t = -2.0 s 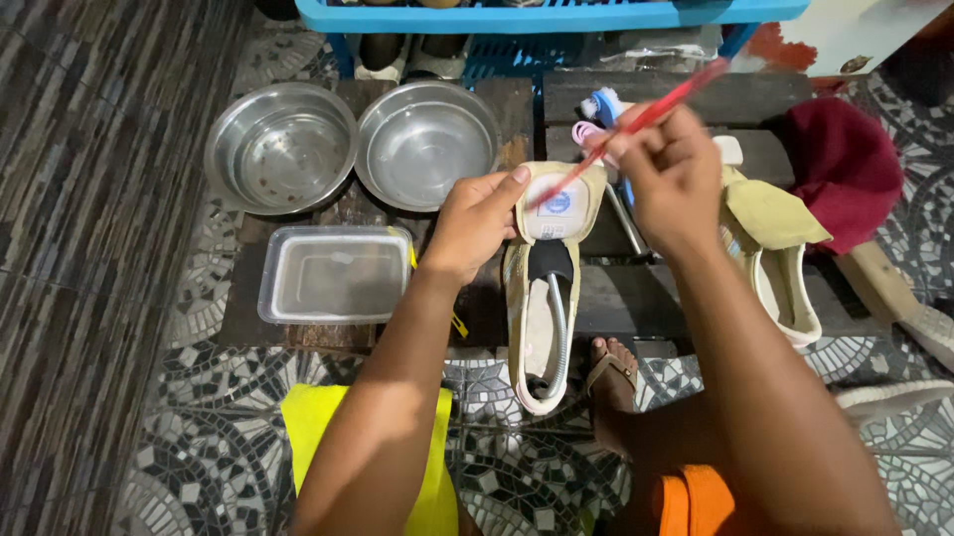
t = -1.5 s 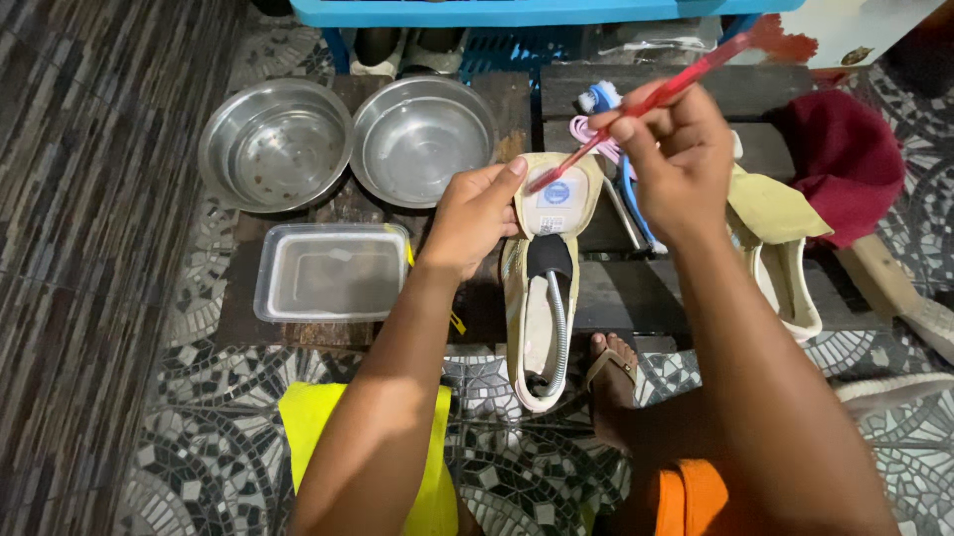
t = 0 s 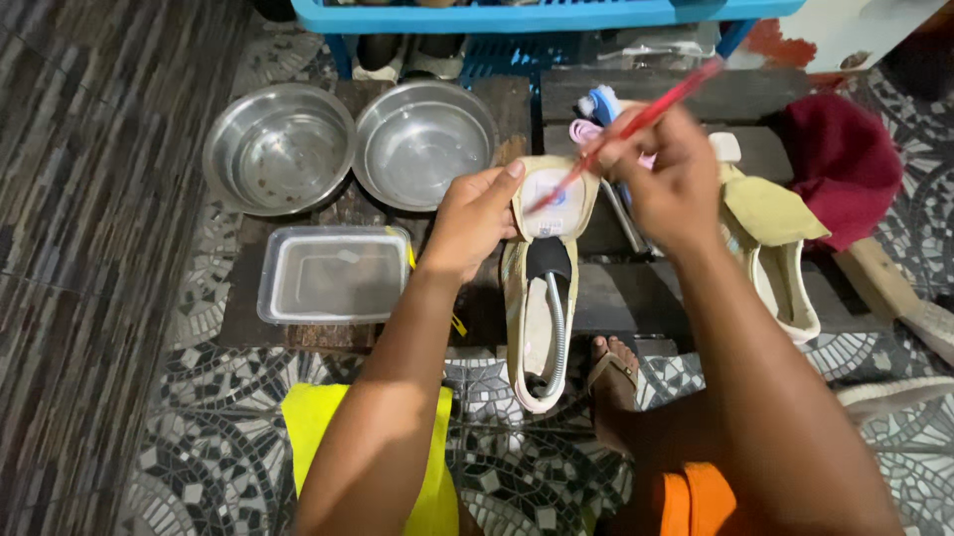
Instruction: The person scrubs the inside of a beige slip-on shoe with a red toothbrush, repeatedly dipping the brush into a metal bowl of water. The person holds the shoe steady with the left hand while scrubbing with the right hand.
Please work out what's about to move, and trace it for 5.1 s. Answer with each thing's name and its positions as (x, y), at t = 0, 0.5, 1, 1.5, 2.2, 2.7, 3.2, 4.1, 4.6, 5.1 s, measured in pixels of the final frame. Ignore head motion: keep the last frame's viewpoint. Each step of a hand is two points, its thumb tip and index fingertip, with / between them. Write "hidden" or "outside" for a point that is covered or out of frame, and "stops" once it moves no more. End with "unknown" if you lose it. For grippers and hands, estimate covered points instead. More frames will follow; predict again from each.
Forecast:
red toothbrush: (625, 134) (643, 119) (607, 136) (643, 114) (641, 113) (641, 117) (635, 137) (614, 156) (639, 124) (628, 131)
right hand: (604, 142)/(609, 133) (618, 129)/(628, 115) (588, 146)/(592, 135) (627, 116)/(635, 104) (621, 117)/(627, 107) (614, 117)/(630, 98) (617, 137)/(631, 119) (576, 166)/(588, 152) (622, 127)/(627, 116) (600, 133)/(614, 119)

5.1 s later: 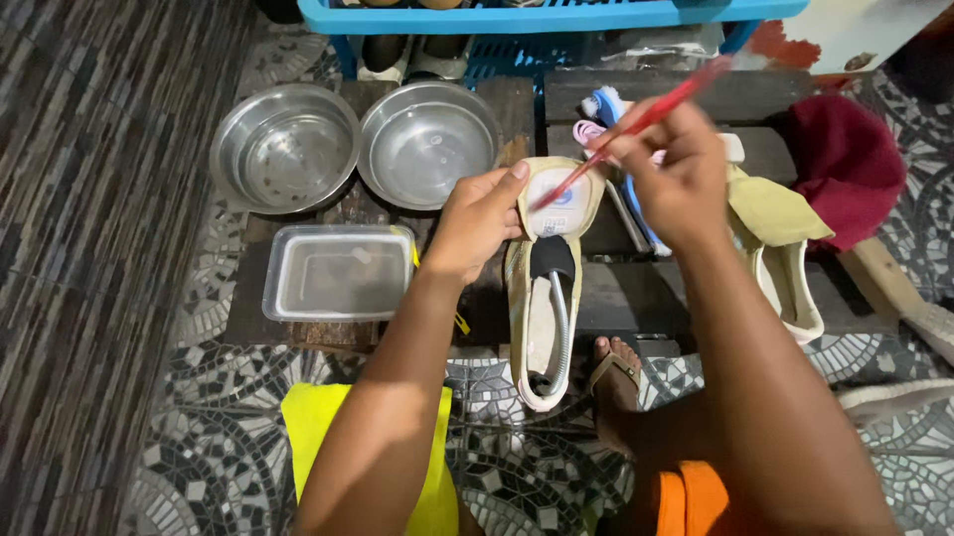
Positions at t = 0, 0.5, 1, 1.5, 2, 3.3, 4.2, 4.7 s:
red toothbrush: (630, 131) (633, 146) (634, 139) (610, 164) (643, 140) (634, 134) (732, 121) (432, 259)
left hand: (528, 165)/(542, 172) (526, 164)/(540, 168) (525, 163)/(540, 168) (526, 158)/(542, 170) (526, 159)/(538, 166) (519, 163)/(544, 172) (500, 158)/(513, 143) (211, 171)/(253, 147)
right hand: (603, 133)/(616, 119) (598, 155)/(615, 141) (599, 147)/(613, 132) (578, 177)/(591, 158) (612, 141)/(622, 127) (614, 138)/(620, 129) (706, 118)/(730, 114) (395, 282)/(384, 265)

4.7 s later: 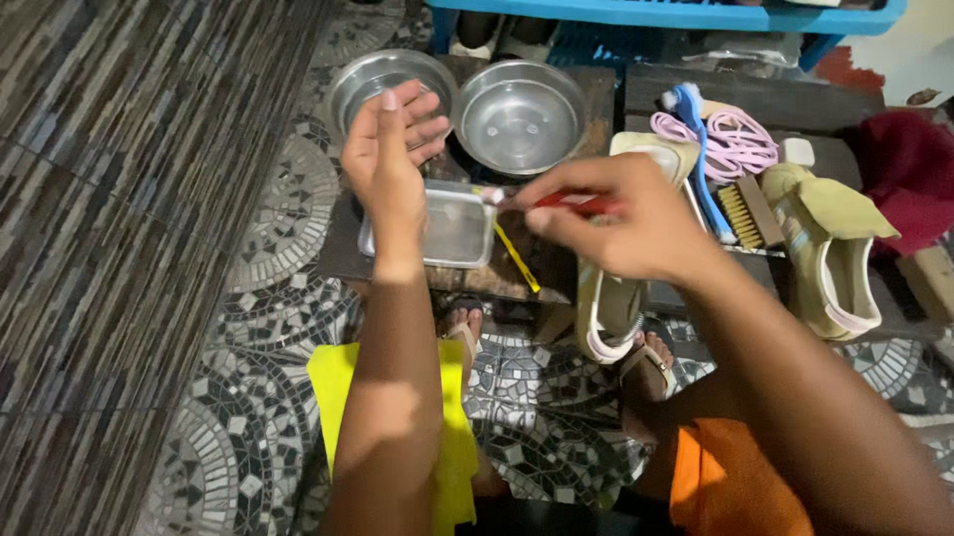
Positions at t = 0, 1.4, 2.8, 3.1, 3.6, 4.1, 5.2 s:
red toothbrush: (566, 204) (503, 229) (504, 187) (507, 216) (497, 203) (484, 252) (499, 200)
left hand: (389, 98)/(415, 88) (363, 103)/(404, 95) (328, 102)/(364, 100) (326, 103)/(361, 101) (329, 104)/(363, 102) (325, 105)/(358, 105) (338, 110)/(363, 108)
right hand: (534, 217)/(518, 204) (501, 231)/(503, 222) (518, 213)/(531, 223) (511, 239)/(532, 259) (509, 216)/(518, 246) (486, 275)/(507, 299) (502, 224)/(516, 244)

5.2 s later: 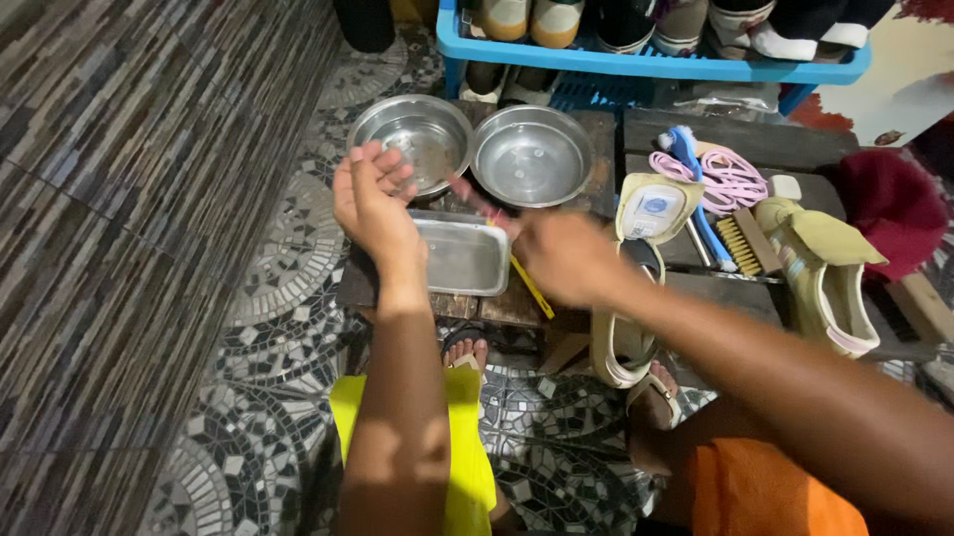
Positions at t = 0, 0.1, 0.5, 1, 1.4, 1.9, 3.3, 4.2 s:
red toothbrush: (510, 226) (543, 180) (583, 138) (568, 143) (586, 133) (582, 140) (581, 106) (629, 90)
left hand: (354, 151)/(375, 148) (371, 150)/(393, 147) (444, 146)/(470, 147) (471, 140)/(493, 145) (466, 141)/(489, 146) (463, 141)/(485, 145) (467, 141)/(489, 147) (615, 188)/(611, 166)
right hand: (515, 248)/(527, 267) (567, 211)/(571, 210) (585, 133)/(602, 121) (578, 138)/(582, 131) (611, 135)/(608, 122) (601, 139)/(595, 130) (597, 109)/(604, 125) (636, 94)/(653, 98)

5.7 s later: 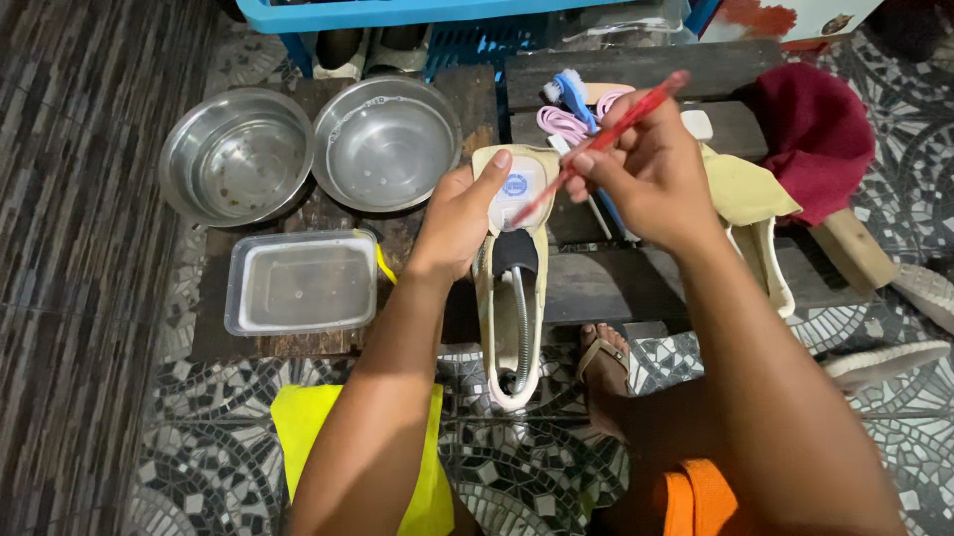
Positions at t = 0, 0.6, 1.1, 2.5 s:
red toothbrush: (596, 146) (590, 152) (616, 169) (624, 143)
right hand: (580, 156)/(603, 128) (579, 157)/(597, 135) (613, 163)/(648, 144) (614, 144)/(642, 125)

